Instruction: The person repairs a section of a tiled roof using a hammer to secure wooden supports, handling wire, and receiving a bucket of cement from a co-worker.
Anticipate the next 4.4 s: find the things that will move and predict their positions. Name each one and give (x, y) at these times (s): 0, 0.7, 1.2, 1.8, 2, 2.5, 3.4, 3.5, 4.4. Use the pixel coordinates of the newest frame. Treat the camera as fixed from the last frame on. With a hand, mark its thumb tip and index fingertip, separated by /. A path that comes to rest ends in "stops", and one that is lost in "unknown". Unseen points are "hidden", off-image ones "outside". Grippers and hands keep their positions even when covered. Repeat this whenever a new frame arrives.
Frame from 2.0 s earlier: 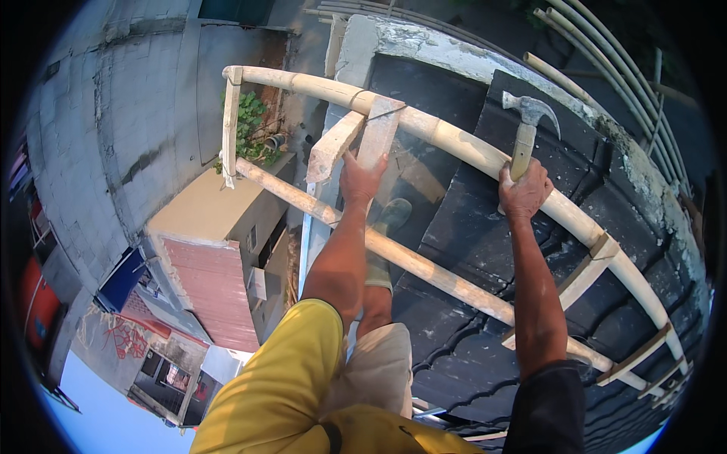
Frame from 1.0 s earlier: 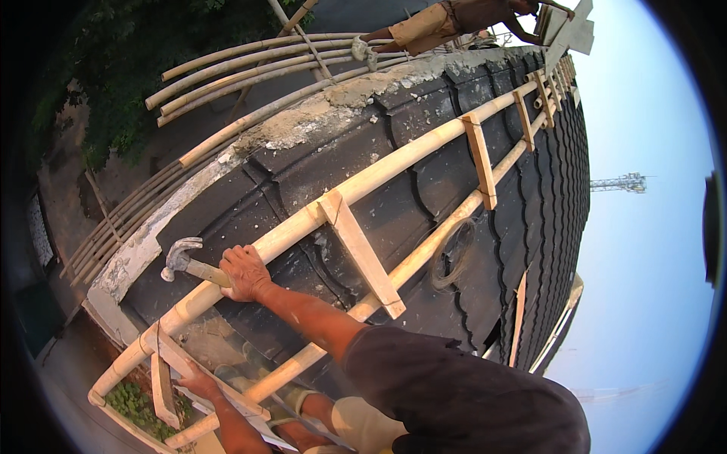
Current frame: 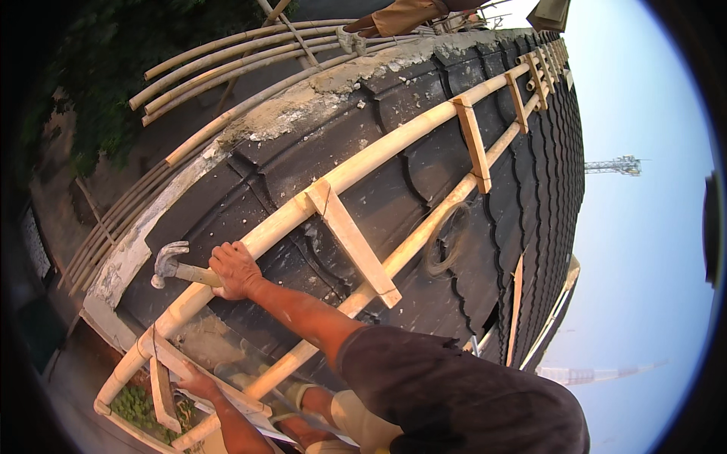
claw hammer with wooden handle: (191, 272) (204, 259) (207, 255) (206, 254) (207, 252) (209, 247) (206, 246) (208, 245) (199, 255)
left hand: (183, 359)/(174, 375) (189, 352)/(183, 368) (194, 353)/(187, 370) (192, 352)/(187, 369) (192, 353)/(187, 369) (229, 339)/(224, 343) (217, 327)/(214, 331) (227, 326)/(225, 329) (133, 392)/(127, 390)
right hand: (217, 289)/(216, 268) (222, 277)/(221, 260) (227, 275)/(223, 256) (226, 275)/(223, 255) (226, 275)/(222, 255) (225, 270)/(226, 253) (220, 274)/(220, 257) stops

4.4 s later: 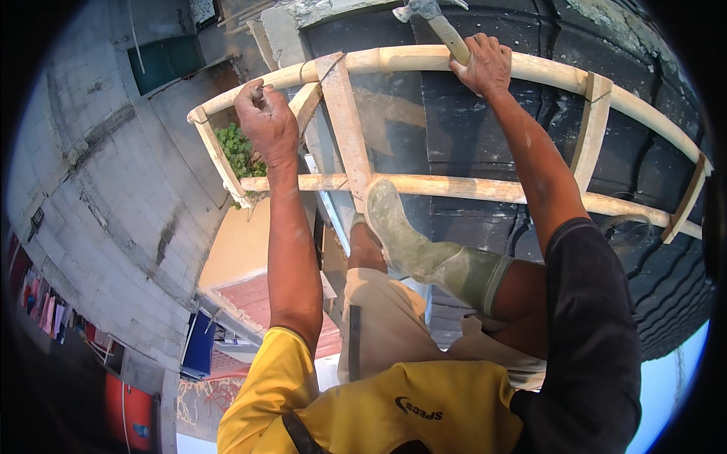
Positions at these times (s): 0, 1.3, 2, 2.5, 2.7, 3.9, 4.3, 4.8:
claw hammer with wooden handle: (446, 33) (462, 43) (475, 39) (487, 31) (488, 29) (437, 38) (343, 64) (335, 65)
metal nail: (258, 93) (268, 100) (270, 126) (279, 129) (281, 124) (305, 70) (304, 72) (307, 66)
left hand: (269, 87)/(260, 83) (272, 95)/(266, 97) (271, 115)/(267, 117) (281, 96)/(270, 105) (285, 92)/(274, 103) (310, 69)/(309, 68) stops
right hand: (454, 59)/(465, 47) (464, 67)/(474, 52) (470, 62)/(482, 46) (478, 55)/(494, 39) (479, 52)/(496, 38) (441, 70)/(446, 61) (351, 93)/(358, 83) (344, 92)/(351, 81)

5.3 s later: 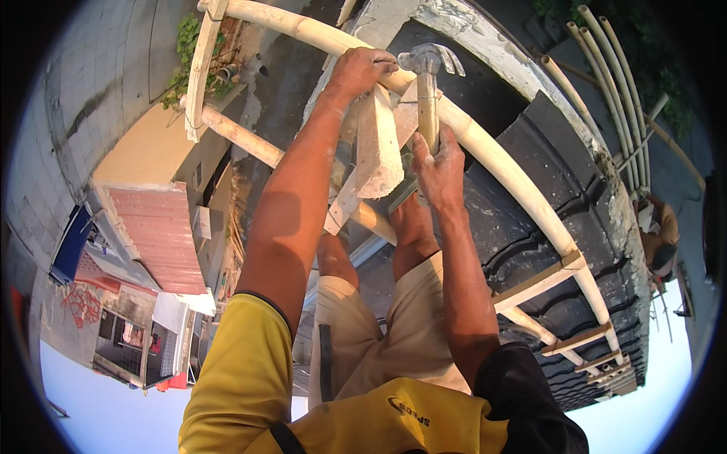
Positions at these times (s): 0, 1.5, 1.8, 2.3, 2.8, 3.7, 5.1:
claw hammer with wooden handle: (427, 102) (452, 88) (432, 96) (427, 90) (439, 93) (437, 85) (447, 98)
left hand: (394, 68)/(392, 61) (389, 68)/(387, 64) (392, 68)/(388, 63) (390, 71)/(387, 64) (391, 68)/(388, 63) (395, 68)/(390, 62) (312, 83)/(337, 69)
right hand: (417, 135)/(423, 127) (431, 116)/(438, 114) (417, 130)/(427, 121) (418, 118)/(433, 119) (424, 127)/(435, 120) (418, 117)/(434, 117) (431, 117)/(436, 124)

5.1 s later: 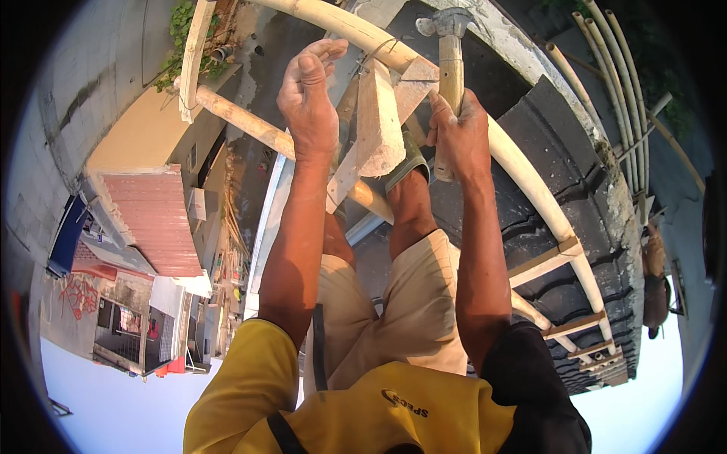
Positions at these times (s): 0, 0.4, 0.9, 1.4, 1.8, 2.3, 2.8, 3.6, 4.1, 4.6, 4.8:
claw hammer with wooden handle: (451, 75) (466, 111) (449, 98) (441, 72) (444, 63) (433, 61) (467, 45) (461, 59) (426, 60) (452, 20) (412, 61)
left hand: (309, 56)/(336, 42) (390, 112)/(404, 66) (341, 129)/(353, 77) (311, 121)/(341, 91) (324, 107)/(341, 94) (350, 92)/(346, 97) (355, 91)/(348, 96) (363, 87)/(356, 96) (361, 88)/(355, 97) (364, 85)/(357, 98) (361, 79)/(356, 90)
right hand: (434, 93)/(439, 101) (447, 109)/(450, 119) (437, 120)/(441, 127) (428, 103)/(436, 100) (424, 93)/(439, 96) (425, 82)/(442, 86) (442, 80)/(458, 83) (425, 90)/(442, 93) (422, 82)/(439, 86) (426, 61)/(448, 62) (412, 86)/(431, 87)

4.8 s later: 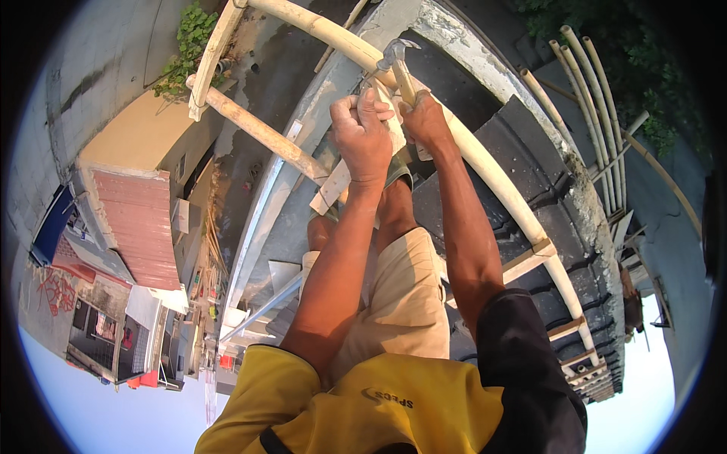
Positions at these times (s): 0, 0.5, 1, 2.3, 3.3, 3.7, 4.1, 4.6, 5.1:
claw hammer with wooden handle: (404, 82) (418, 50) (406, 90) (486, 127) (488, 126) (498, 154) (512, 265) (504, 255) (502, 266)
left hand: (368, 87)/(362, 97) (370, 92)/(363, 101) (372, 92)/(365, 101) (411, 123)/(384, 105) (387, 102)/(375, 101) (388, 93)/(372, 87) (385, 90)/(368, 83) (381, 72)/(349, 62) (356, 85)/(327, 58)
right hand: (403, 101)/(418, 103) (404, 84)/(423, 81) (406, 112)/(420, 106) (470, 143)/(477, 140) (472, 130)/(476, 131) (479, 166)/(485, 163) (497, 267)/(509, 271) (493, 258)/(505, 261) (495, 266)/(508, 269)

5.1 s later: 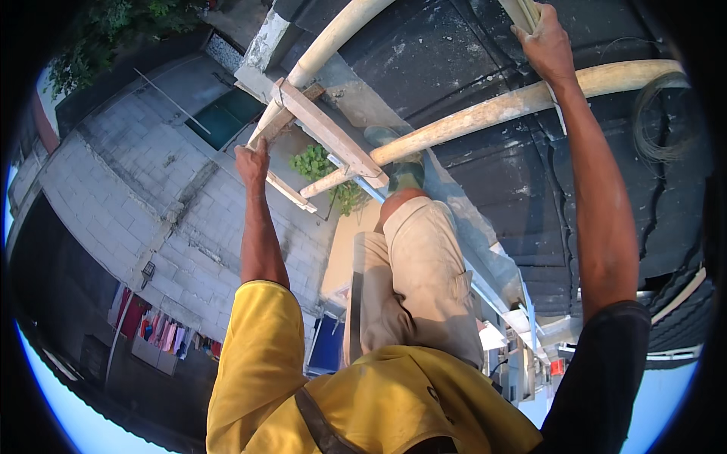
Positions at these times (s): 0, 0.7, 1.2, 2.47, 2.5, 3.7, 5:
claw hammer with wooden handle: (524, 14) outside outside outside outside outside outside
left hand: (262, 138)/(247, 150) (264, 131)/(247, 145) (265, 128)/(246, 141) (416, 304)/(403, 305) (412, 308)/(398, 310) (494, 185)/(477, 163) (483, 188)/(465, 165)
right hand: (518, 27)/(534, 5) (512, 21)/(530, 7) (512, 18)/(530, 3) (504, 20)/(518, 5) (503, 19)/(518, 5) (508, 26)/(525, 10) (504, 29)/(521, 15)

